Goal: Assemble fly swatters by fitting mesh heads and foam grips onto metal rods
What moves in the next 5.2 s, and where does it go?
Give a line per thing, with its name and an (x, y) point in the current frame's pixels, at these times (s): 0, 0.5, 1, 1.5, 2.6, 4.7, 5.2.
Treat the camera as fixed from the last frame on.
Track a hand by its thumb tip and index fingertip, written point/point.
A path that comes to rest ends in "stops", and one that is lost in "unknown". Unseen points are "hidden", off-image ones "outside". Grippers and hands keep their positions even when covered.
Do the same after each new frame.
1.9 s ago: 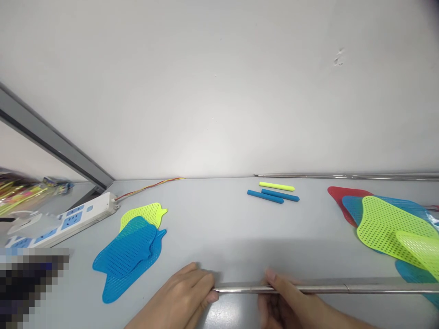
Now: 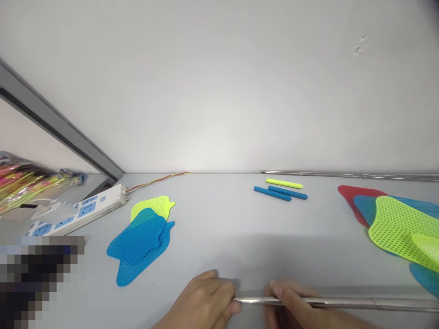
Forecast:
telescopic metal rod: (333, 302) (322, 303) (324, 296) (324, 295) (329, 308) outside (336, 294)
left hand: (239, 303)/(227, 318) (237, 299)/(227, 312) (237, 296)/(225, 310) (237, 296)/(226, 311) (242, 305)/(233, 328) outside outside

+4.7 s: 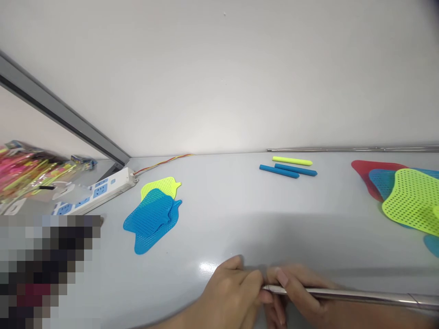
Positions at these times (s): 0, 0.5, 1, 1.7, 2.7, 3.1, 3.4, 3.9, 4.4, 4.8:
telescopic metal rod: (350, 295) (340, 261) (333, 270) (323, 251) (310, 239) (306, 233) (309, 233) (315, 234) stops
left hand: (270, 295)/(259, 313) (271, 304)/(267, 318) (255, 283)/(258, 290) (231, 232)/(237, 233) (202, 200)/(207, 216) (196, 199)/(202, 213) (201, 203)/(205, 218) (210, 211)/(201, 234) (211, 213)/(201, 236) (212, 214)/(201, 238)

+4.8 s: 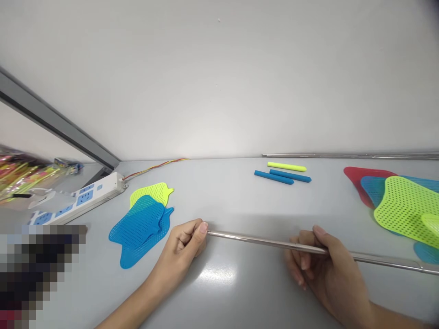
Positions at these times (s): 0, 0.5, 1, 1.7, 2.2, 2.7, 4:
telescopic metal rod: (310, 249) (312, 250) (306, 254) (306, 286) (306, 312) (306, 310) (278, 249)
left hand: (206, 224)/(193, 250) (207, 226)/(194, 251) (206, 243)/(214, 227) (239, 278)/(241, 293) (246, 296)/(243, 315) (254, 298)/(248, 315) (208, 250)/(202, 254)
right hand: (314, 226)/(315, 269) (312, 228)/(314, 271) (299, 232)/(297, 275) (270, 267)/(267, 310) (274, 290)/outside (271, 292)/outside (280, 235)/(291, 272)

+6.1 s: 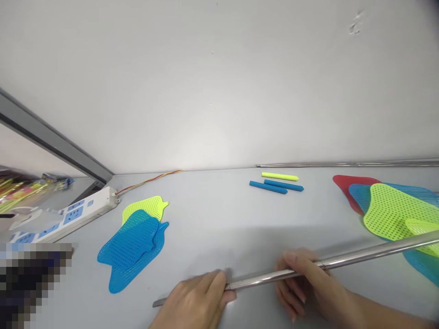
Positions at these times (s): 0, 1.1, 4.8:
telescopic metal rod: (292, 272) (302, 267) (333, 283)
right hand: (283, 252)/(303, 298) (296, 246)/(310, 297) (305, 256)/(322, 300)

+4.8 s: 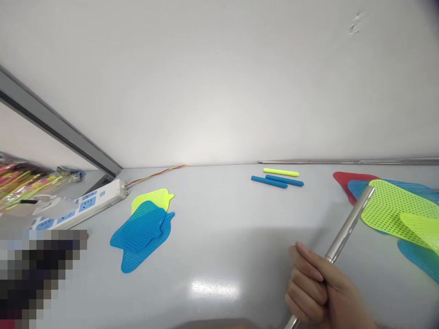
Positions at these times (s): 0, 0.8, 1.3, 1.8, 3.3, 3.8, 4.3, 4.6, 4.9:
telescopic metal rod: (326, 265) (310, 253) (327, 230) (323, 232) (322, 250) (328, 254) (330, 260) stops
right hand: (301, 242)/(315, 281) (300, 210)/(316, 234) (323, 184)/(342, 201) (321, 188)/(340, 202) (330, 197)/(347, 230) (334, 203)/(348, 236) (333, 212)/(347, 246) (331, 213)/(345, 249) (327, 213)/(341, 246)

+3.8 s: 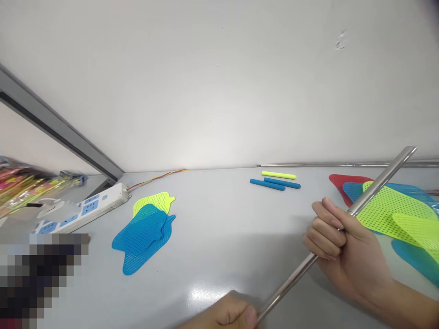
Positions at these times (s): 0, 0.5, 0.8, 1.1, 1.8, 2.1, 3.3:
telescopic metal rod: (322, 249) (324, 254) (324, 254) (322, 255) (313, 246) (310, 247) (297, 250)
right hand: (326, 200)/(340, 231) (325, 209)/(339, 241) (324, 210)/(338, 243) (320, 211)/(333, 241) (311, 201)/(322, 226) (307, 202)/(319, 226) (297, 206)/(308, 226)

